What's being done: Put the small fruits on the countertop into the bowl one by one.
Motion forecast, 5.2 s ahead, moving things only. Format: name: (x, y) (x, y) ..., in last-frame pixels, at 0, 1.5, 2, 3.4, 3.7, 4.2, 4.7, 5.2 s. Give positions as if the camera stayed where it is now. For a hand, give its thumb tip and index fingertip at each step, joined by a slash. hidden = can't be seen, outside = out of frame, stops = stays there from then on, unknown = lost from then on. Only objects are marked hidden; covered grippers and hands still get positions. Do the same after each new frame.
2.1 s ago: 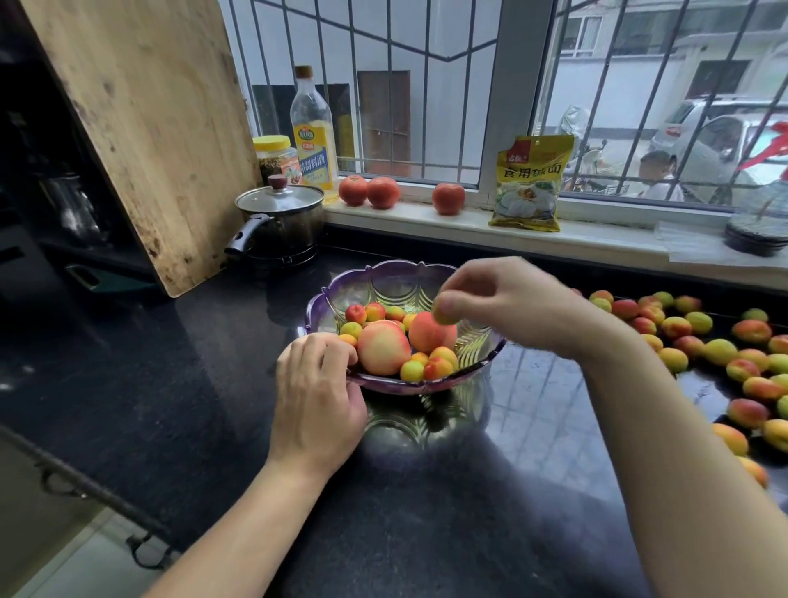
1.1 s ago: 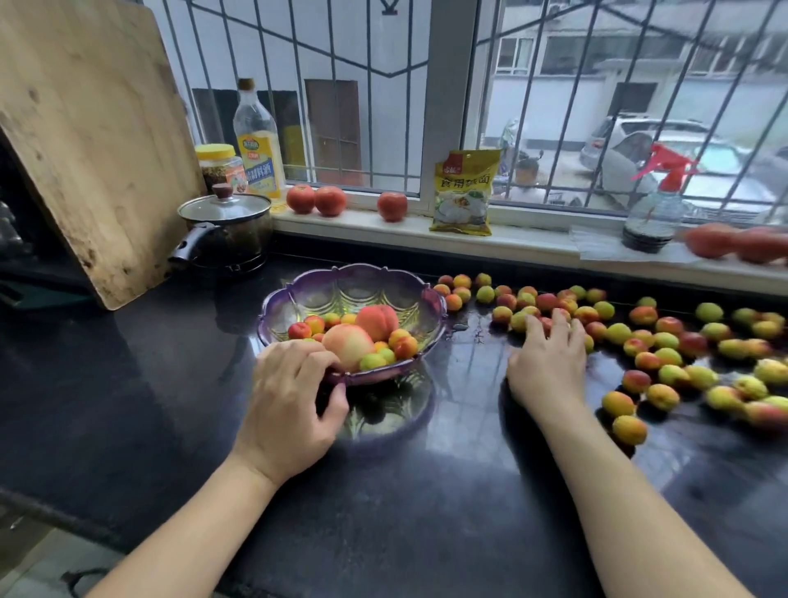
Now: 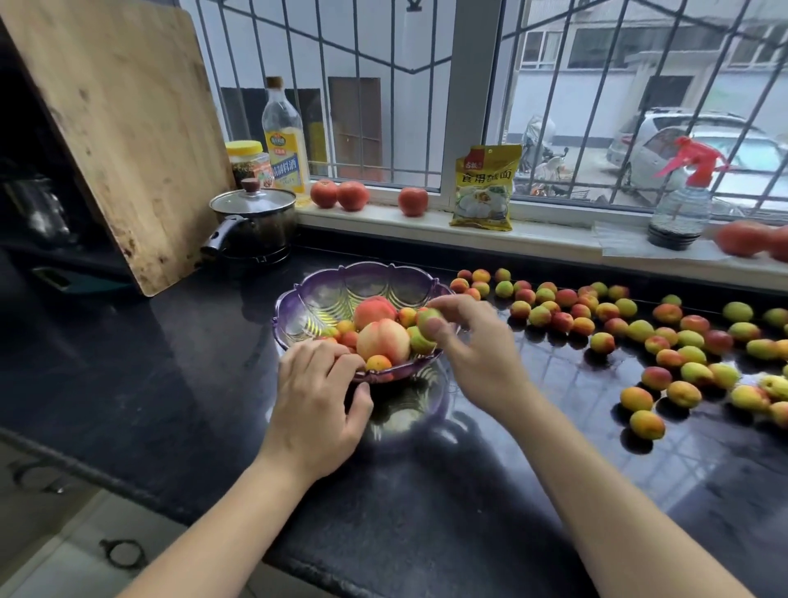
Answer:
purple glass bowl: (364, 321) (367, 320) (363, 319) (373, 316) (371, 314) (369, 317) (374, 317) (390, 321)
green apricot: (430, 321) (403, 335) stops
yellow apricot: hidden (437, 277) (405, 317) (383, 339) stops
green and red apricot: hidden hidden (461, 273) (453, 280) (443, 277) (433, 299) (440, 338) (440, 338)
left hand: (362, 384)/(359, 371) (347, 381)/(341, 374) (344, 384)/(342, 375) (324, 388)/(315, 342) (354, 381)/(354, 362) (308, 339)/(295, 319) (296, 331)/(284, 351) (324, 337)/(297, 312)
right hand: (427, 317)/(426, 307) (452, 267)/(451, 270) (407, 330)/(418, 326) (449, 289)/(455, 274) (451, 266)/(444, 268) (429, 301)/(426, 277) (458, 308)/(453, 307) (523, 312)/(517, 284)

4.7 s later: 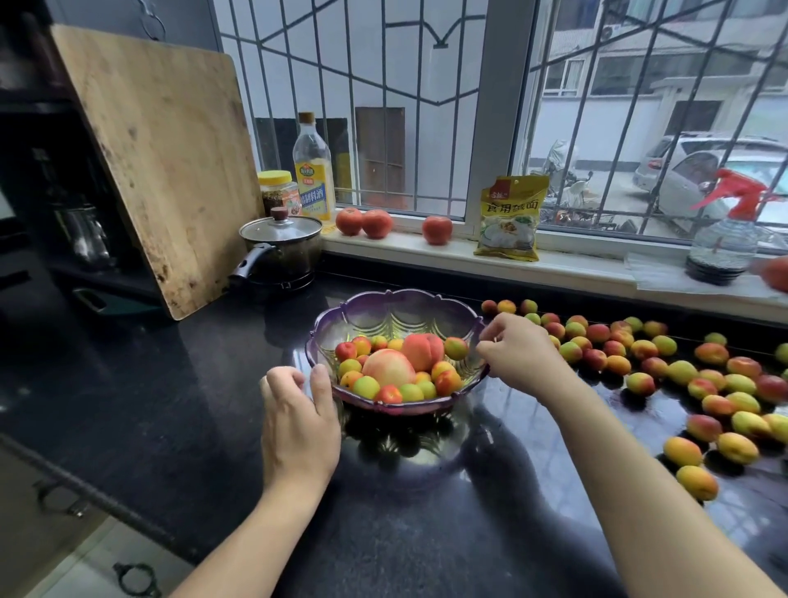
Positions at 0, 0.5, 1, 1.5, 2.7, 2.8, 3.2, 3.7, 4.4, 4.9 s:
purple glass bowl: (398, 351) (414, 357) (415, 357) (411, 357) (413, 353) (412, 349) (412, 348) (389, 351) stops
red-orange apricot: hidden (547, 343) (542, 350) (479, 361) (386, 385) stops
yellow and red apricot: hidden hidden hidden hidden hidden hidden hidden (501, 323) (452, 334) (456, 306)
left hand: (318, 365)/(306, 385) (346, 373)/(320, 343) (345, 373)/(319, 342) (343, 371)/(320, 342) (323, 350)/(303, 323) (315, 341)/(321, 338) (323, 340)/(322, 330) (308, 350)/(314, 331) (299, 353)/(311, 330) (301, 350)/(308, 331)
right hand: (484, 344)/(479, 342) (553, 349)/(545, 318) (540, 359)/(544, 348) (464, 335)/(475, 344) (484, 329)/(476, 351) (482, 339)/(468, 355) (507, 334)/(495, 350) (500, 334)/(503, 307) (449, 352)/(436, 346) (451, 298)/(451, 297)

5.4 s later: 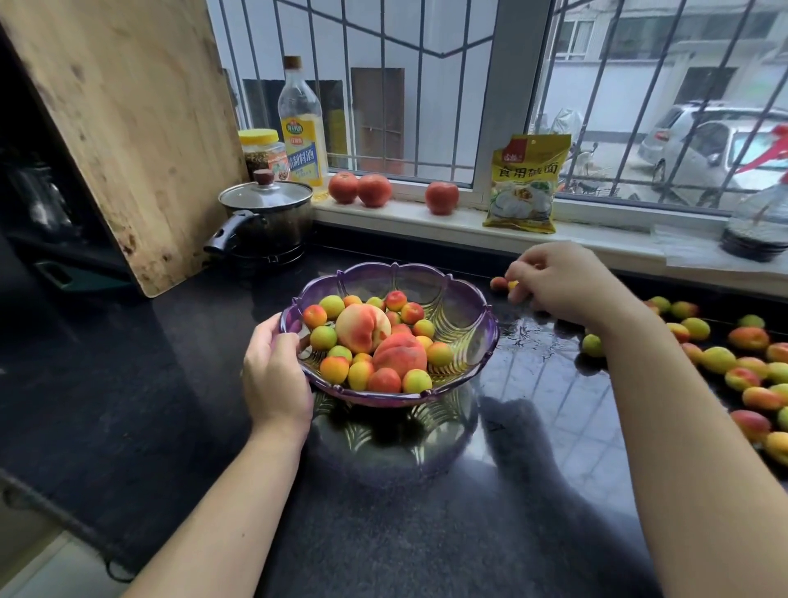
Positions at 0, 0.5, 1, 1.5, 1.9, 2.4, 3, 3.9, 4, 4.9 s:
purple glass bowl: (389, 333) (393, 332) (392, 332) (390, 332) (393, 331) (393, 332) (391, 331) (391, 330) (392, 331) (509, 426)
dark red apricot: (499, 285) (490, 286) (476, 287) (443, 368) stops
orange apricot: (513, 286) (513, 286) (513, 286) (513, 286) (513, 286) (511, 292) (733, 559) stops
left hand: (285, 334)/(298, 313) (292, 332)/(300, 310) (295, 329)/(300, 311) (295, 330)/(301, 312) (297, 330)/(304, 310) (297, 331)/(303, 313) (299, 330)/(305, 314) (309, 339)/(312, 310) (303, 345)/(323, 323) (382, 398)/(414, 374)
right hand: (514, 264)/(508, 285) (481, 306)/(485, 261) (463, 272)/(462, 275) (517, 285)/(509, 301) (496, 307)/(506, 269) (502, 288)/(513, 288) (459, 300)/(457, 286) (571, 347)/(565, 338) (583, 354)/(572, 342) (688, 384)/(678, 373)

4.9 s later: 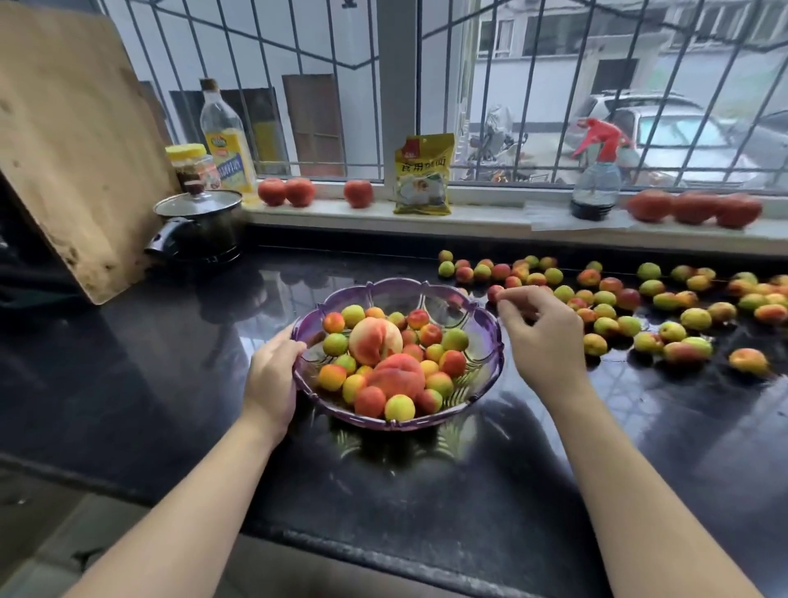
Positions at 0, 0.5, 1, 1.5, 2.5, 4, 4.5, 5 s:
yellow-orange apricot: (561, 372) (561, 372) (552, 367) (472, 298) (408, 297) stops
yellow-orange apricot: hidden hidden hidden hidden (511, 306) (461, 332) stops
yellow apricot: hidden hidden hidden hidden (592, 345) (553, 339) (480, 311) (465, 348)
left hand: (301, 345)/(325, 326) (297, 340)/(319, 319) (299, 341)/(322, 324) (297, 342)/(323, 329) (299, 337)/(307, 307) (310, 338)/(319, 304) stops
right hand: (502, 301)/(497, 295) (580, 327)/(568, 336) (536, 379)/(556, 369) (459, 308)/(464, 297) (495, 298)/(503, 293) (555, 348)/(567, 316) (480, 300)/(478, 310) (539, 318)/(531, 308)

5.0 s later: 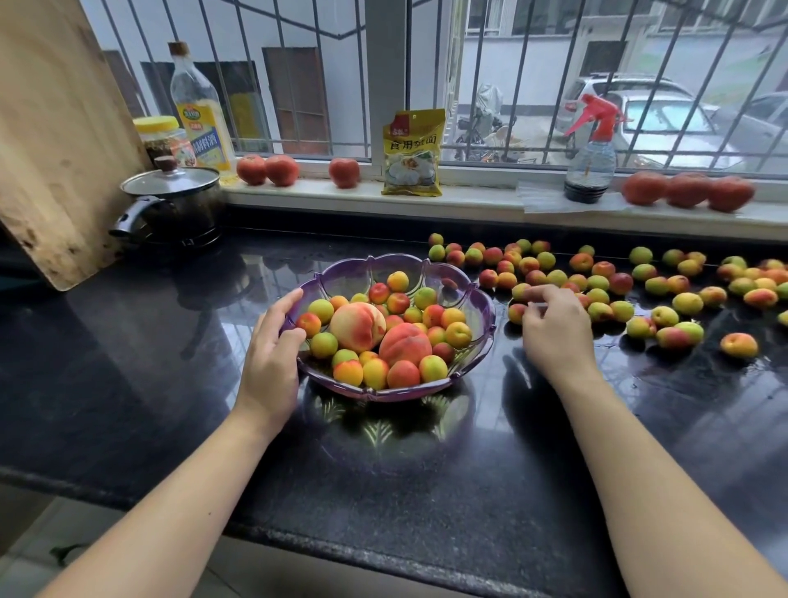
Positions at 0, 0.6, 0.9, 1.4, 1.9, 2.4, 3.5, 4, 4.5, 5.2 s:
yellow and red apricot: (518, 313) (521, 320) (522, 283) (446, 296) stops
yellow and red apricot: hidden hidden hidden hidden (520, 291) (518, 286) (409, 284) stops
right hand: (534, 303)/(525, 292) (516, 322)/(520, 303) (518, 278)/(533, 269) (522, 283)/(520, 290) (518, 299)/(529, 276) (521, 270)/(527, 286) (408, 269)/(405, 268) (485, 302)/(489, 270) (459, 311)/(481, 257) (489, 285)/(492, 273)

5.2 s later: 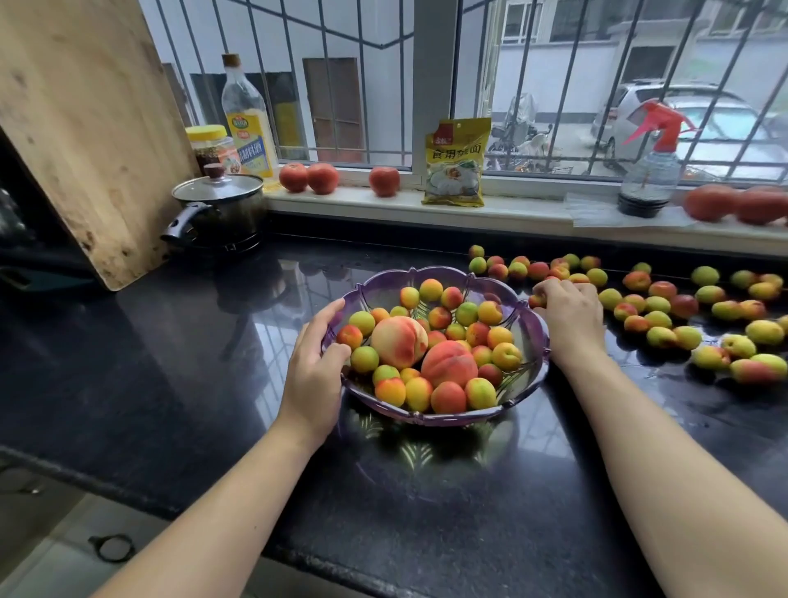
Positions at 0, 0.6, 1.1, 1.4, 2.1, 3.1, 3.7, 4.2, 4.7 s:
purple glass bowl: (436, 345) (435, 346) (434, 345) (433, 345) (386, 340) (394, 334) (408, 337) (413, 336) (427, 343)
red and yellow apricot: (538, 300) (487, 297) (431, 294) (427, 291) (417, 282) stops
yellow apricot with red blush: hidden hidden hidden hidden hidden (471, 229) (432, 317) stops
red apricot: hidden hidden hidden hidden hidden (521, 294) (521, 294) (521, 296) (478, 271)
left hand: (343, 343)/(348, 301) (341, 344)/(344, 302) (341, 342)/(347, 299) (341, 343)/(346, 299) (288, 337)/(285, 308) (304, 335)/(307, 317) (306, 332)/(314, 308) (315, 339)/(314, 292) (321, 331)/(332, 310)
right hand: (535, 303)/(538, 290) (422, 286)/(384, 274) (426, 282)/(411, 269) (413, 266)/(410, 253) (476, 280)/(461, 293) (460, 231)/(466, 217) (548, 284)/(534, 274) (520, 304)/(525, 289) (470, 275)/(469, 266)

